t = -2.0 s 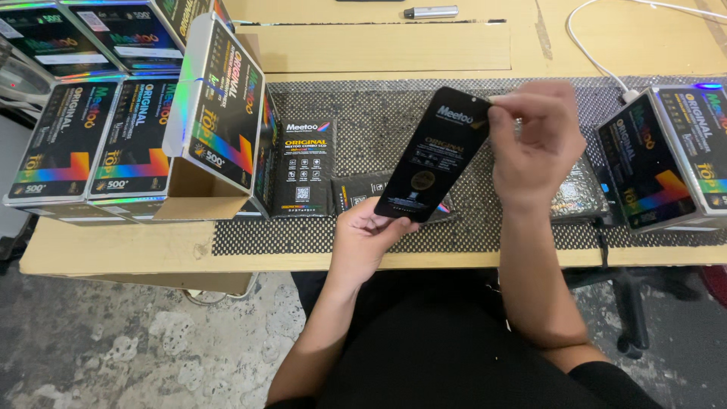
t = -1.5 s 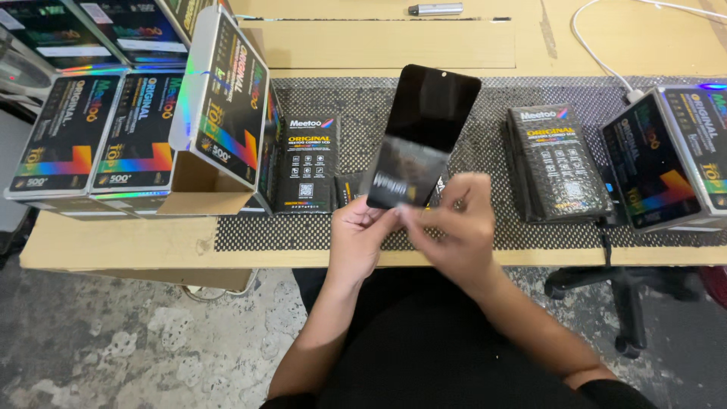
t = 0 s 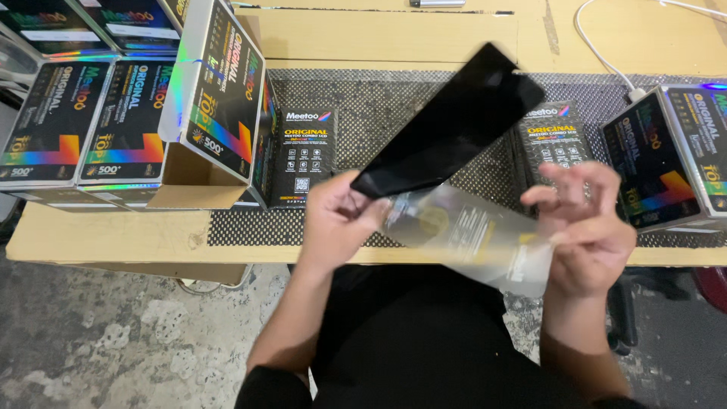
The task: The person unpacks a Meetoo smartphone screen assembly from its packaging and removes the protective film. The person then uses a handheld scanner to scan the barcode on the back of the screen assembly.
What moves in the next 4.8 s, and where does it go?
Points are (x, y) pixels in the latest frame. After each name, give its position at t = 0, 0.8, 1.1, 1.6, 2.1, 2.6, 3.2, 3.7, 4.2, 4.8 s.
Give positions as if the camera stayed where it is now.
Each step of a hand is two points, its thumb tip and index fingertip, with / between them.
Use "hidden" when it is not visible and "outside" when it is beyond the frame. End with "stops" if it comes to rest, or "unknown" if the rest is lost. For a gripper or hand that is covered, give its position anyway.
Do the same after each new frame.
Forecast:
smartphone screen assembly: (450, 127) (474, 129) (475, 132) (441, 125) (432, 124) (425, 132) (433, 133) (428, 131) stops
clear printed protective film: (468, 236) (458, 224) (459, 226) (426, 208) (414, 198) (406, 207) (414, 208) (410, 205) stops
left hand: (387, 204)/(381, 209) (360, 179)/(364, 177) (360, 180)/(350, 183) (347, 152)/(348, 113) (355, 158)/(339, 116) (345, 163)/(327, 125) (352, 162)/(332, 127) (353, 160)/(334, 123) (354, 162)/(334, 124) (350, 159)/(330, 119)
right hand: (560, 246)/(553, 244) (554, 231)/(548, 219) (550, 236)/(547, 225) (501, 223)/(502, 214) (488, 215)/(490, 208) (483, 216)/(486, 209) (490, 220)/(493, 213) (489, 215)/(492, 208) stops

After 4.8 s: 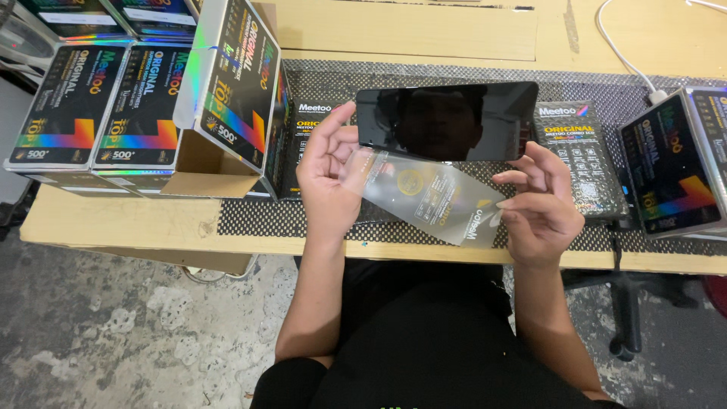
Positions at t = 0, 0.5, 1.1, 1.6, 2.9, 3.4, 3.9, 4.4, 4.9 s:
smartphone screen assembly: (445, 122) (441, 121) (445, 129) (447, 134) (447, 135) (450, 133) (453, 134) (451, 146) (453, 161)
clear printed protective film: (425, 194) (424, 195) (427, 197) (428, 201) (427, 199) (450, 187) (458, 158) (451, 147) (453, 161)
left hand: (366, 150)/(347, 109) (368, 152)/(347, 110) (374, 151)/(361, 112) (373, 151)/(364, 114) (373, 150)/(364, 115) (380, 166)/(374, 122) (384, 168)/(379, 126) (381, 167)/(378, 125) (374, 170)/(377, 130)
right hand: (500, 211)/(505, 205) (499, 208)/(503, 201) (507, 206)/(509, 201) (503, 214)/(507, 210) (505, 212)/(507, 207) (533, 189)/(529, 188) (538, 178)/(537, 179) (546, 183)/(556, 177) (529, 192)/(548, 193)

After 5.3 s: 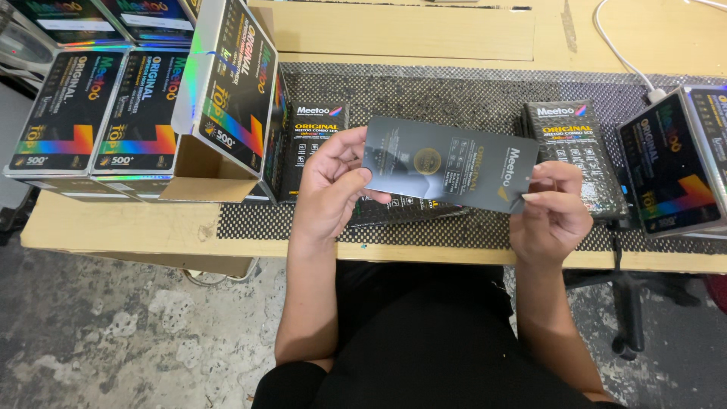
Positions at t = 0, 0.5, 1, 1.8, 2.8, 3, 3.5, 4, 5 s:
smartphone screen assembly: (450, 164) (453, 170) (452, 181) (454, 188) (455, 199) (454, 200) (463, 210) (456, 211) (423, 113)
clear printed protective film: (450, 164) (453, 168) (452, 178) (454, 181) (457, 180) (456, 179) (471, 182) (493, 186) (433, 112)
left hand: (369, 172)/(373, 133) (375, 176)/(383, 139) (381, 166)/(389, 157) (381, 160)/(394, 165) (384, 169)/(381, 184) (381, 168)/(379, 184) (385, 185)/(381, 198) (398, 183)/(392, 189) (356, 146)/(358, 149)
right hand: (530, 199)/(532, 202) (532, 194)/(528, 196) (537, 193)/(535, 195) (542, 185)/(541, 190) (551, 185)/(551, 185) (550, 183)/(550, 184) (592, 154)/(582, 150) (626, 157)/(623, 159) (642, 205)/(639, 197)

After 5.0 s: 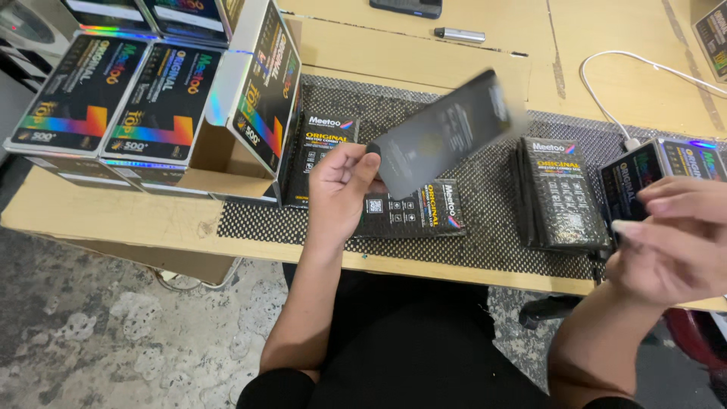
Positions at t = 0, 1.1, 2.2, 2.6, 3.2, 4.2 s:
smartphone screen assembly: (438, 134) (471, 137) (435, 124) (436, 126) (428, 122) (464, 172)
clear printed protective film: (448, 134) (471, 137) (435, 124) (436, 126) (428, 122) (464, 172)
left hand: (373, 157)/(373, 161) (431, 206)/(414, 195) (416, 194)/(405, 163) (414, 193)/(403, 158) (409, 193)/(395, 160) (453, 200)/(447, 151)
right hand: (631, 234)/(627, 228) (500, 185)/(481, 158) (464, 178)/(451, 166) (445, 184)/(445, 166) (453, 197)/(454, 174) (468, 194)/(466, 183)

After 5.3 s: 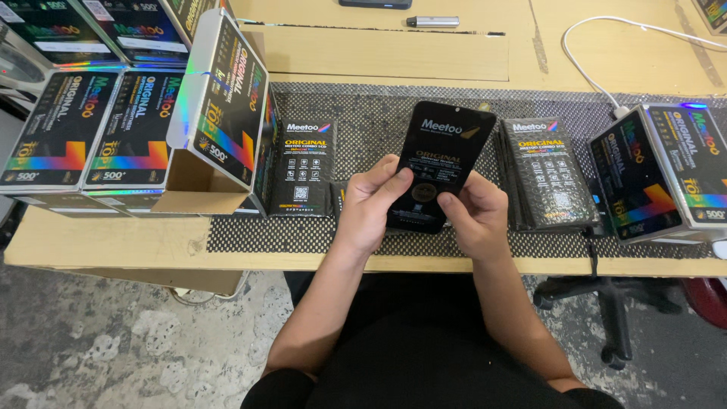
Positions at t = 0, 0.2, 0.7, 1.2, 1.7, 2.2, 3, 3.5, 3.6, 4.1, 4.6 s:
smartphone screen assembly: (440, 166) (435, 167) (432, 171) (428, 174) (432, 170) (433, 171) (431, 171) (441, 183) (440, 184) (416, 163) (388, 146)
clear printed protective film: (440, 166) (435, 167) (432, 171) (428, 174) (432, 170) (433, 171) (431, 171) (441, 183) (440, 184) (416, 163) (388, 146)
left hand: (410, 174)/(420, 172) (408, 174)/(419, 172) (390, 155)/(405, 132) (410, 153)/(413, 141) (411, 160)/(417, 137) (386, 151)/(415, 138) (418, 226)/(421, 211) (414, 234)/(419, 227) (416, 234)/(421, 226) (413, 221)/(417, 209) (386, 204)/(393, 181)
right hand: (441, 193)/(438, 179) (438, 194)/(437, 179) (440, 191)/(436, 180) (435, 196)/(434, 185) (440, 191)/(437, 180) (440, 193)/(437, 181) (449, 183)/(444, 173) (473, 138)/(467, 128) (483, 135)/(473, 130) (504, 153)/(487, 123) (433, 189)/(443, 150)

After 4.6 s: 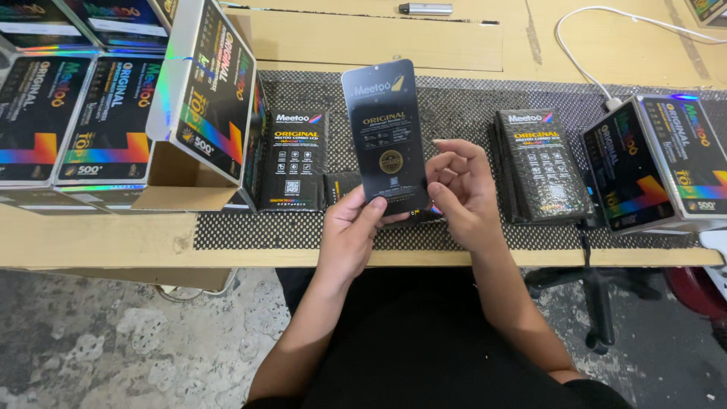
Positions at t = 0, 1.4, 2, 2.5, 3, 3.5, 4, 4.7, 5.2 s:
smartphone screen assembly: (385, 139) (424, 175) (389, 170) (392, 176) (406, 177) (419, 177) (423, 172) stops
black handheld barcode scanner: (592, 200) (592, 200) (592, 200) (594, 204) (608, 215) (594, 214) (540, 228) (564, 266) (524, 263)
left hand: (383, 199)/(390, 175) (406, 212)/(415, 182) (386, 213)/(383, 190) (391, 218)/(385, 187) (402, 218)/(404, 188) (410, 217)/(416, 185) stops
right hand: (431, 183)/(441, 143) (439, 197)/(438, 148) (569, 220)/(569, 204) (593, 227)/(610, 195) (606, 228)/(614, 213) (614, 235)/(627, 219) (551, 255)/(570, 228) (590, 298)/(620, 263) (503, 271)/(540, 260)

